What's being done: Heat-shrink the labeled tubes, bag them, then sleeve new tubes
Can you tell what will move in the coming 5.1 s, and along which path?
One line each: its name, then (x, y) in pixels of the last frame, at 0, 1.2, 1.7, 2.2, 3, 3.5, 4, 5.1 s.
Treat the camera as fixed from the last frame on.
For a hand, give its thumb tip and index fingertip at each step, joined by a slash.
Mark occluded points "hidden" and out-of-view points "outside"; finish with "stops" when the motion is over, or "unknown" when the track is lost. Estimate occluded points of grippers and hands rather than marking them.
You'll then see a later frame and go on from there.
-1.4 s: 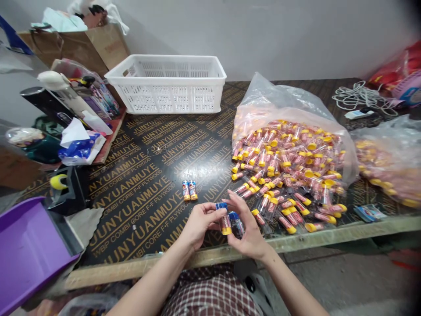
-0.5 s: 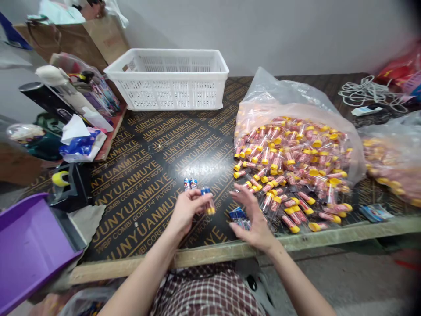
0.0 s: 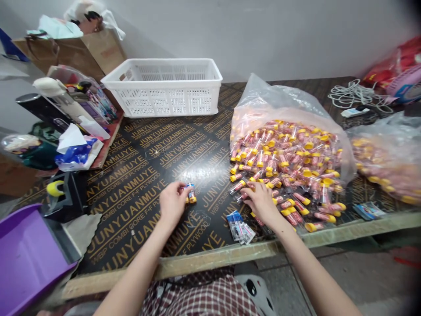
yellow-capped pink tube: (241, 197) (242, 202) (234, 204) (219, 210) (223, 223) (220, 220) (169, 191) (171, 194)
yellow-capped pink tube: hidden (237, 187) (237, 187) (237, 187) (237, 187) (237, 187) (236, 188) (249, 201)
blue and clear label sleeve: hidden (220, 205) (210, 197) (210, 200) hidden hidden hidden hidden
left hand: (195, 190)/(191, 191) (220, 208)/(211, 200) (207, 193)/(205, 196) (211, 195)/(208, 195) (229, 217)/(225, 214) (226, 214)/(221, 212) (180, 186)/(169, 182) (231, 220)/(231, 221)
right hand: (246, 198)/(241, 193) (249, 210)/(246, 202) (242, 215)/(239, 205) (232, 221)/(223, 212) (230, 237)/(226, 202) (226, 235)/(223, 199) (239, 189)/(234, 181) (250, 203)/(250, 199)

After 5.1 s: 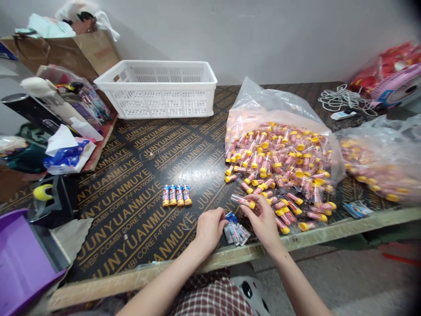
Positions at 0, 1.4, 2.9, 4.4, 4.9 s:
yellow-capped pink tube: (243, 202) (210, 212) (159, 197) stops
yellow-capped pink tube: (231, 178) (231, 178) (230, 179) (222, 209) (209, 214)
blue and clear label sleeve: (230, 218) (202, 203) hidden hidden hidden
left hand: (226, 221)/(226, 222) (197, 194)/(195, 199) (168, 188)/(162, 188) (197, 198)/(196, 202) (200, 198)/(201, 201)
right hand: (244, 204)/(245, 199) (225, 228)/(218, 216) (229, 181)/(225, 178) (232, 223)/(228, 210) (226, 228)/(215, 217)

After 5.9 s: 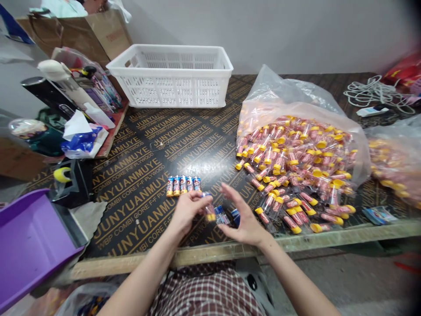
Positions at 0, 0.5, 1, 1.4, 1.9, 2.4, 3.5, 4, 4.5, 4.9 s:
yellow-capped pink tube: (209, 207) (164, 186) stops
yellow-capped pink tube: (257, 183) (253, 182) (247, 196) (242, 202) (241, 202) (239, 205) (237, 205) (235, 207) stops
blue and clear label sleeve: (222, 216) (222, 216) (223, 217) (223, 216) (217, 198) (215, 196) (214, 193) (215, 195) (226, 201) (211, 194)
left hand: (210, 196)/(204, 197) (176, 175)/(170, 181) (217, 211)/(213, 210) (216, 210)/(214, 212) (215, 198)/(212, 193) (210, 189)/(209, 193) (207, 188)/(205, 191) (208, 190)/(206, 194) (219, 198)/(218, 197) (207, 190)/(203, 191)
right hand: (227, 218)/(230, 185) (255, 184)/(254, 178) (249, 200)/(245, 191) (244, 205)/(242, 198) (248, 214)/(247, 204) (245, 220)/(244, 208) (244, 222)/(243, 209) (242, 219)/(240, 208) (231, 203)/(229, 204) (254, 201)/(252, 202)

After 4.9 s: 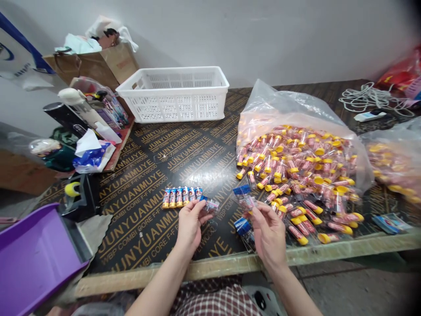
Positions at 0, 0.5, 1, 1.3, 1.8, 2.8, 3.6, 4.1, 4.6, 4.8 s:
yellow-capped tube with blue sleeve: (185, 196) (185, 196) (185, 196) (185, 196) (185, 196) (185, 196) (185, 196) (185, 196) (196, 191) (197, 191)
yellow-capped tube with blue sleeve: (199, 193) (199, 193) (199, 193) (199, 193) (199, 193) (199, 193) (199, 193) (204, 189) (209, 188) (210, 189)
yellow-capped tube with blue sleeve: (192, 195) (192, 195) (192, 195) (192, 195) (192, 195) (192, 195) (192, 195) (192, 195) (202, 190) (203, 190)
yellow-capped pink tube: (179, 197) (179, 197) (179, 197) (179, 197) (179, 197) (179, 197) (179, 197) (179, 197) (190, 192) (191, 192)
yellow-capped pink tube: (172, 197) (172, 197) (172, 197) (172, 197) (172, 197) (172, 197) (172, 197) (172, 197) (184, 192) (185, 193)
yellow-capped pink tube: (166, 198) (166, 198) (166, 198) (166, 198) (166, 198) (166, 198) (166, 198) (166, 198) (178, 193) (178, 194)
yellow-capped pink tube: (234, 218) (234, 218) (232, 214) (232, 216) (209, 203) (227, 228) (199, 212) (169, 195) stops
blue and clear label sleeve: (209, 205) (210, 205) (210, 204) (210, 204) (200, 196) hidden hidden hidden hidden hidden
blue and clear label sleeve: (245, 197) (220, 225) (222, 220) (220, 220) (240, 213) (241, 203) stops
left hand: (207, 201)/(203, 202) (203, 197)/(202, 201) (203, 197)/(201, 201) (203, 197)/(202, 202) (205, 195)/(198, 192) (232, 222)/(228, 218) (200, 204)/(197, 203) (178, 191)/(168, 193) (174, 188)/(171, 188) (208, 207)/(208, 207)
right hand: (253, 211)/(252, 212) (238, 235)/(231, 230) (238, 230)/(230, 225) (237, 232)/(229, 226) (246, 221)/(245, 225) (234, 242)/(227, 205) (209, 225)/(208, 191) (208, 194)/(206, 180) (205, 195)/(207, 179) (218, 186)/(222, 173)

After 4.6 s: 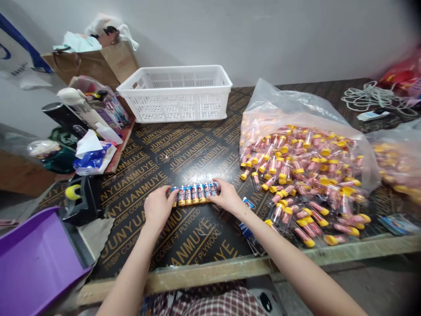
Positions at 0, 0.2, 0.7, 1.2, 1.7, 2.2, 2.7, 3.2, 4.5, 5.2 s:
yellow-capped pink tube: (245, 175) (248, 176) (253, 180) (249, 206) (239, 205) (252, 210) (239, 222) (225, 220) (166, 192) (167, 197)
blue and clear label sleeve: (249, 204) (249, 204) (245, 209) (239, 217) (232, 218) (216, 207) (215, 207) (217, 208) hidden hidden
left hand: (178, 190)/(175, 190) (213, 210)/(213, 210) (242, 209)/(241, 210) (236, 217)/(231, 221) (232, 217)/(227, 217) (214, 204)/(214, 203) (209, 199)/(208, 202) (224, 207)/(220, 206) (178, 190)/(168, 189) (253, 237)/(245, 237)
right hand: (209, 197)/(211, 181) (223, 188)/(226, 175) (254, 184)/(256, 173) (239, 211)/(238, 210) (234, 212)/(235, 206) (247, 217)/(243, 206) (242, 228)/(241, 220) (239, 234)/(230, 220) (261, 224)/(269, 200) (269, 227)/(266, 212)

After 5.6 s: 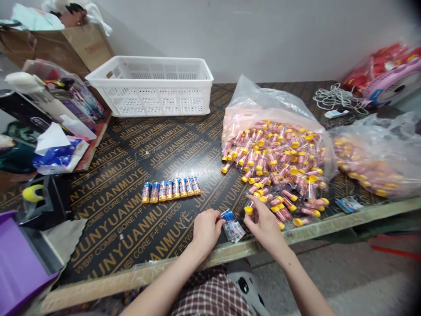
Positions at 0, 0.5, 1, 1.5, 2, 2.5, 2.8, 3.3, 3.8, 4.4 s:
yellow-capped pink tube: (249, 207) (237, 206) (221, 212) (211, 216) (215, 225) (214, 218) (206, 183) (201, 184) stops
yellow-capped pink tube: (226, 168) (226, 168) (226, 168) (226, 168) (226, 168) (226, 168) (226, 168) (224, 168) (231, 195) (222, 209)
blue and clear label sleeve: (230, 221) (210, 204) (203, 200) (208, 208) hidden hidden hidden hidden hidden hidden
blue and clear label sleeve: hidden hidden hidden hidden hidden hidden hidden (230, 222) (214, 211) (201, 201)
left hand: (223, 220)/(223, 225) (211, 207)/(204, 200) (196, 192)/(196, 196) (215, 208)/(211, 205) (221, 217)/(219, 216) (214, 208)/(215, 210) (226, 221)/(224, 216) (224, 220)/(224, 222) (212, 210)/(204, 210) (195, 197)/(195, 201)
right hand: (248, 213)/(246, 196) (246, 217)/(244, 208) (230, 228)/(227, 216) (224, 226)/(221, 205) (224, 237)/(215, 204) (222, 225)/(216, 194) (210, 191)/(201, 170) (227, 172)/(219, 168) (237, 201)/(234, 193) (231, 224)/(227, 211)

